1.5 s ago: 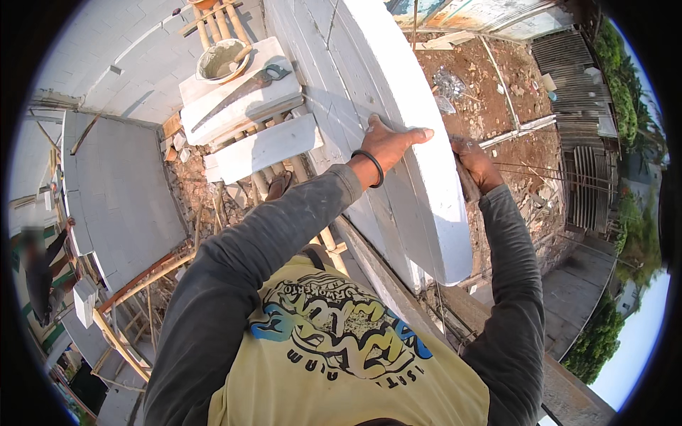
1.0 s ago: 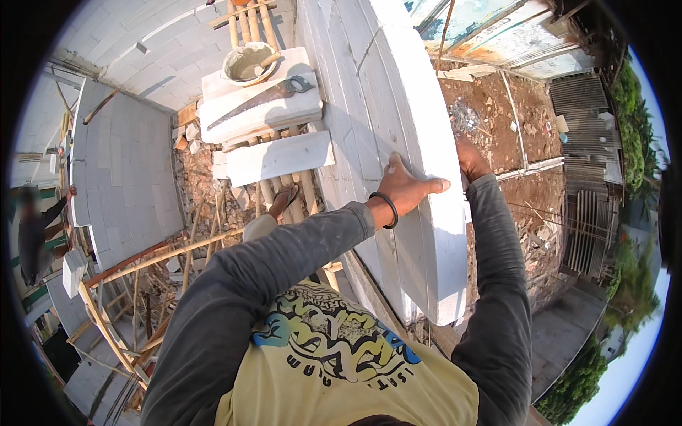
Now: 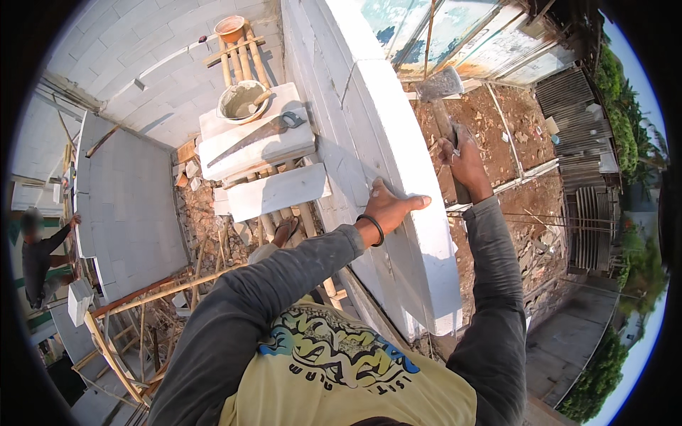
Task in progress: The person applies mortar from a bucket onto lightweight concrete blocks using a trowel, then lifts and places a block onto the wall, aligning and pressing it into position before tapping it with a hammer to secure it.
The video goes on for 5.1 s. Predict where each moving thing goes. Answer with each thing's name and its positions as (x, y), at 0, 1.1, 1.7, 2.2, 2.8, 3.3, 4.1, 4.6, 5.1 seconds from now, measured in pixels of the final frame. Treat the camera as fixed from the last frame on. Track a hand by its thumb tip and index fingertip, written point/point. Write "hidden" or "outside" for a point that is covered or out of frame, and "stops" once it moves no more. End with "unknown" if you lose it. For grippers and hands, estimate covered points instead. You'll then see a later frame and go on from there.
hatchet-like hammer with wooden handle: (444, 119) (419, 126) (463, 175) (371, 377) (399, 339) (406, 342) (410, 339) (431, 327) (406, 353)
left hand: (425, 201)/(376, 184) (421, 198)/(387, 178) (431, 197)/(398, 188) (422, 187)/(409, 170) (423, 185)/(410, 168) (422, 187)/(413, 174) (420, 188)/(401, 175) (417, 187)/(403, 176) (417, 188)/(411, 179)
right hand: (442, 139)/(447, 132) (419, 148)/(428, 157) (455, 193)/(455, 207) (361, 378)/(354, 375) (404, 338)/(395, 335) (410, 336)/(400, 335) (412, 339)/(402, 338) (419, 325)/(423, 325) (392, 351)/(392, 354)

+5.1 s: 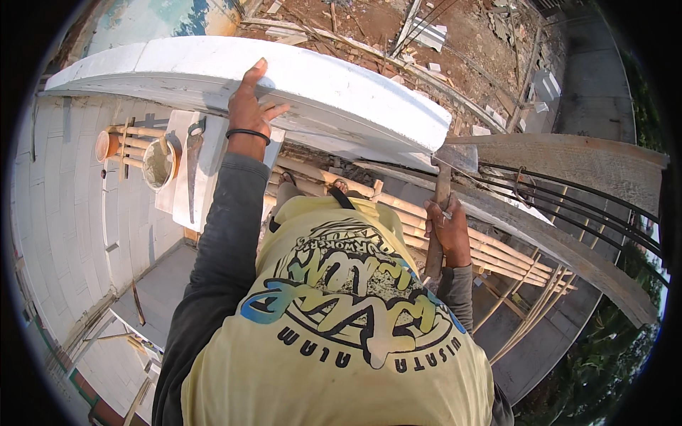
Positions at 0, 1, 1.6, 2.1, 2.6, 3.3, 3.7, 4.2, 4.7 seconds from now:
hatchet-like hammer with wooden handle: (443, 194) (425, 76) (417, 78) (409, 87) (412, 49) (412, 141) (394, 112) (386, 78) outside
left hand: (259, 65)/(263, 63) (260, 68)/(264, 73) (258, 68)/(260, 71) (256, 67)/(260, 73) (263, 63)/(264, 69) (275, 59)/(273, 68) (279, 63)/(275, 77) (272, 50)/(245, 87) (231, 54)/(220, 75)
right hand: (427, 203)/(432, 205) (434, 80)/(443, 84) (425, 87)/(432, 92) (418, 90)/(430, 96) (424, 56)/(432, 57) (409, 170)/(425, 164) (386, 142)/(402, 138) (378, 100)/(392, 98) (187, 4)/outside

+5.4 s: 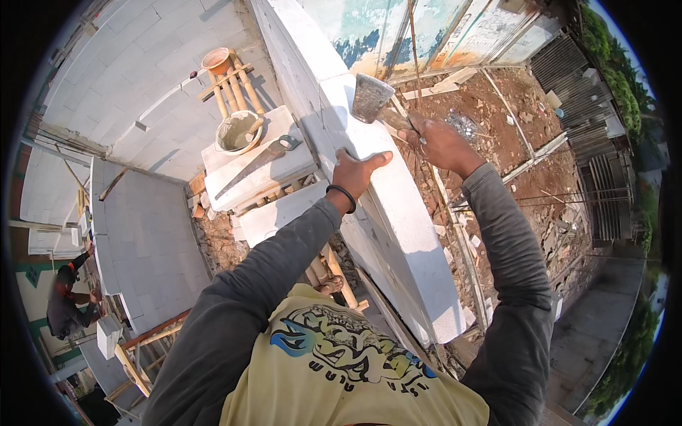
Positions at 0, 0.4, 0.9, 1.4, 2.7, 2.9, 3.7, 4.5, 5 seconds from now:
hatchet-like hammer with wooden handle: (396, 119) (456, 168) (436, 203) (435, 211) (410, 342) (415, 343) (421, 325) (422, 276) (419, 284)
left hand: (385, 157)/(349, 154) (367, 136)/(357, 138) (369, 133)/(368, 133) (373, 136)/(363, 142) (400, 190)/(395, 175) (402, 192)/(395, 176) (386, 173)/(361, 157) (391, 173)/(382, 166) (388, 164)/(355, 152)
right hand: (405, 135)/(413, 123) (450, 185)/(459, 162) (440, 216)/(447, 199) (435, 223)/(444, 202) (411, 339)/(402, 339) (415, 340)/(406, 340) (397, 344)/(409, 347) (399, 295)/(408, 300) (399, 297)/(409, 302)

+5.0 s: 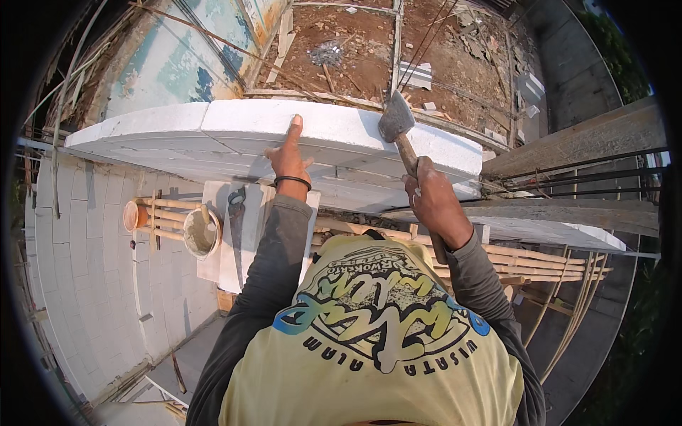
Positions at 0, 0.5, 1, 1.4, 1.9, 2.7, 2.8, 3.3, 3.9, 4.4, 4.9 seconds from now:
hatchet-like hammer with wooden handle: (407, 154) (369, 146) (350, 142) (351, 133) (375, 212) (405, 231) (408, 233) (419, 240) (416, 242) (412, 243) (333, 220)
left hand: (294, 120)/(271, 143) (274, 115)/(252, 141) (277, 117)/(249, 147) (275, 116)/(252, 146) (276, 219)/(267, 226) (350, 291)/(348, 290) (350, 295)/(348, 292) (317, 227)/(309, 222) (271, 234)/(267, 231) (328, 264)/(322, 262) (338, 258)/(321, 261)
right hand: (408, 178)/(418, 173) (378, 167)/(388, 157) (360, 161)/(369, 152) (365, 156)/(374, 151) (384, 224)/(387, 214) (411, 220)/(409, 213) (412, 224)/(411, 216) (423, 249)/(426, 243) (388, 293)/(392, 293) (411, 260)/(415, 259) (344, 221)/(343, 216)

